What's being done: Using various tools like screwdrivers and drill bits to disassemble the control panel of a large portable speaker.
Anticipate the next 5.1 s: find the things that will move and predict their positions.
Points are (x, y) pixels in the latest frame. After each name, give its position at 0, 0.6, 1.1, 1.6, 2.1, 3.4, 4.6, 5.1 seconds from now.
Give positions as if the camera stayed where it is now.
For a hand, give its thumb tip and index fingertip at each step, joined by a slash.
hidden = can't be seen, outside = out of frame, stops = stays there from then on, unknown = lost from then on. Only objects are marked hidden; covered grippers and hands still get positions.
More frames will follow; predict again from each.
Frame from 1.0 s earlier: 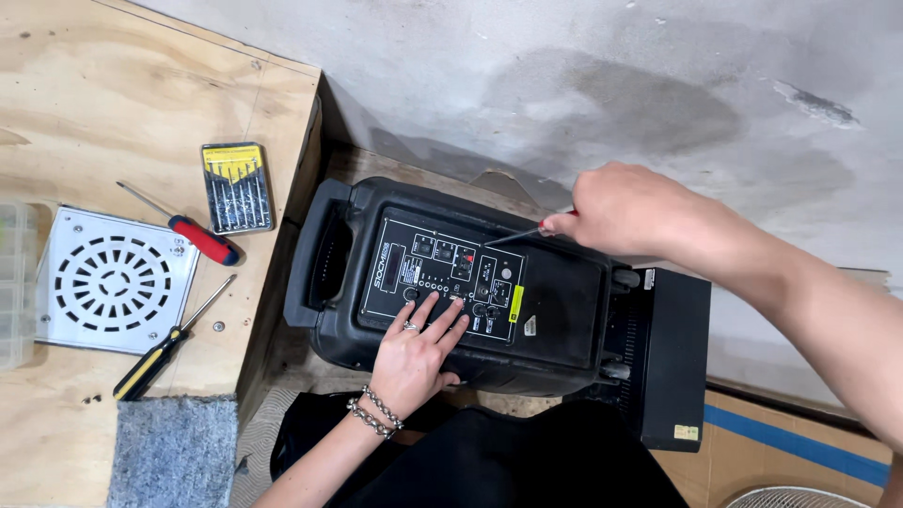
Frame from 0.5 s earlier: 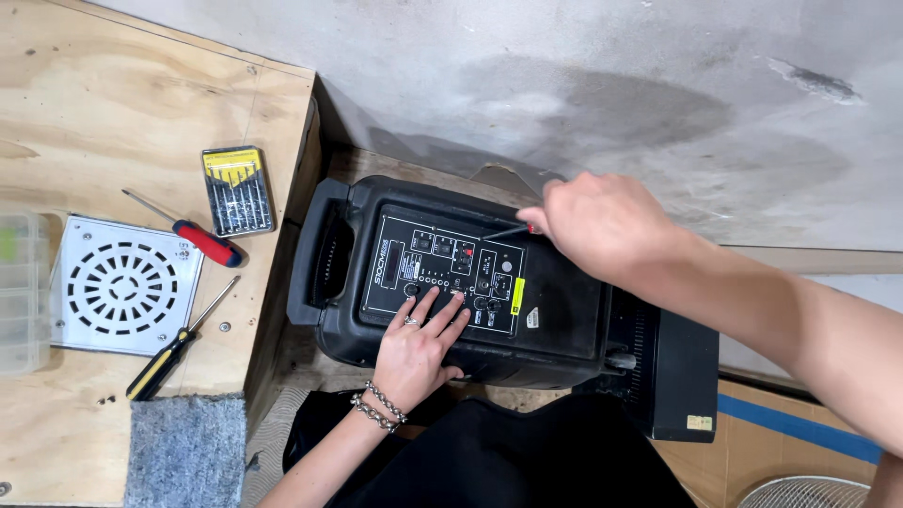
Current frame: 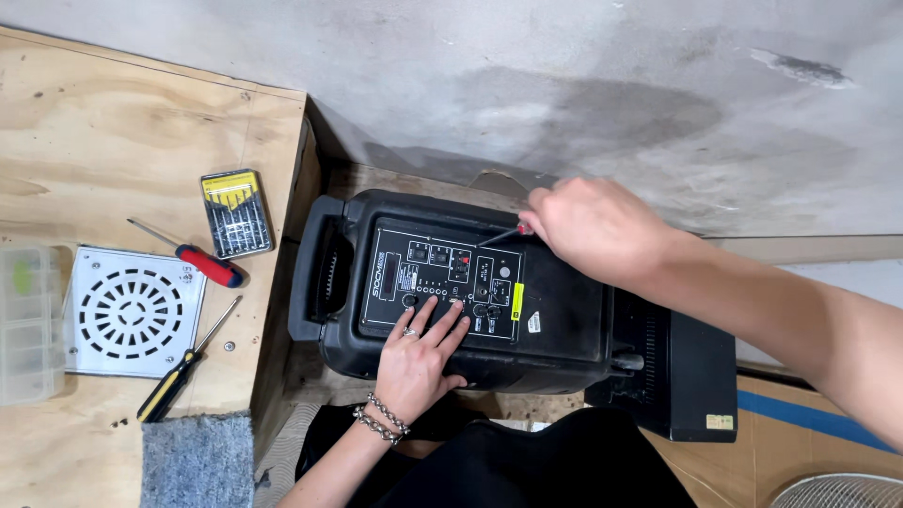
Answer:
long screwdriver with translucent red handle: (518, 230) (510, 226) (501, 235) (507, 232) (520, 225) (499, 242) (513, 232) (507, 235)
right hand: (526, 215)/(553, 233) (526, 225)/(545, 214) (515, 222)/(551, 222) (503, 229)/(512, 185) (534, 213)/(570, 227) (518, 236)/(528, 234) (522, 230)/(558, 231) (515, 234)/(541, 249)

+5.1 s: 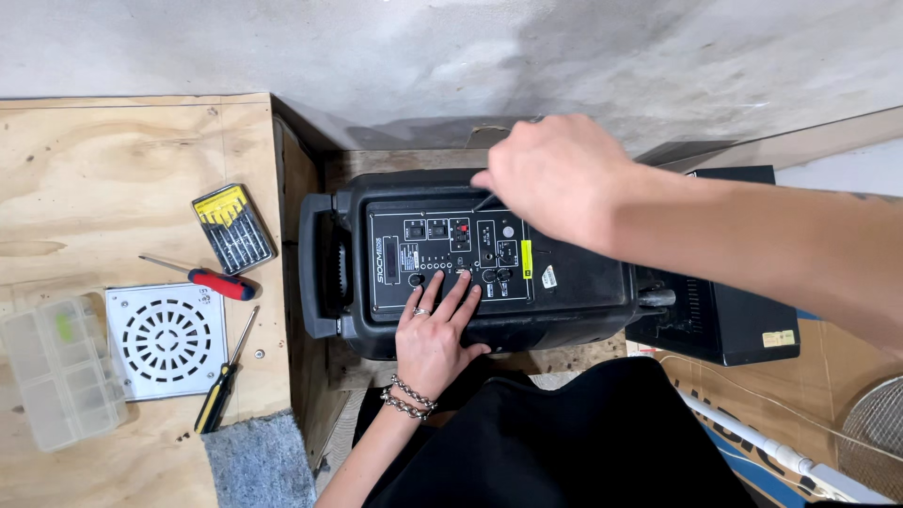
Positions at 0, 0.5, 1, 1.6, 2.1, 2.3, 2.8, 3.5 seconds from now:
long screwdriver with translucent red handle: (492, 195) (500, 193) (498, 197) (491, 197) (497, 198) (540, 194) (562, 233) (571, 232)
left hand: (484, 354)/(478, 289) (485, 353)/(478, 290) (484, 353)/(478, 289) (484, 352)/(478, 288) (484, 353)/(478, 289) (484, 352)/(477, 290) (448, 225)/(461, 207) (463, 207)/(472, 209)
right hand: (499, 192)/(532, 201) (511, 179)/(545, 192) (513, 196)/(539, 196) (492, 195)/(509, 185) (513, 197)/(520, 199) (578, 197)/(568, 192) (627, 257)/(619, 244) (631, 254)/(617, 249)

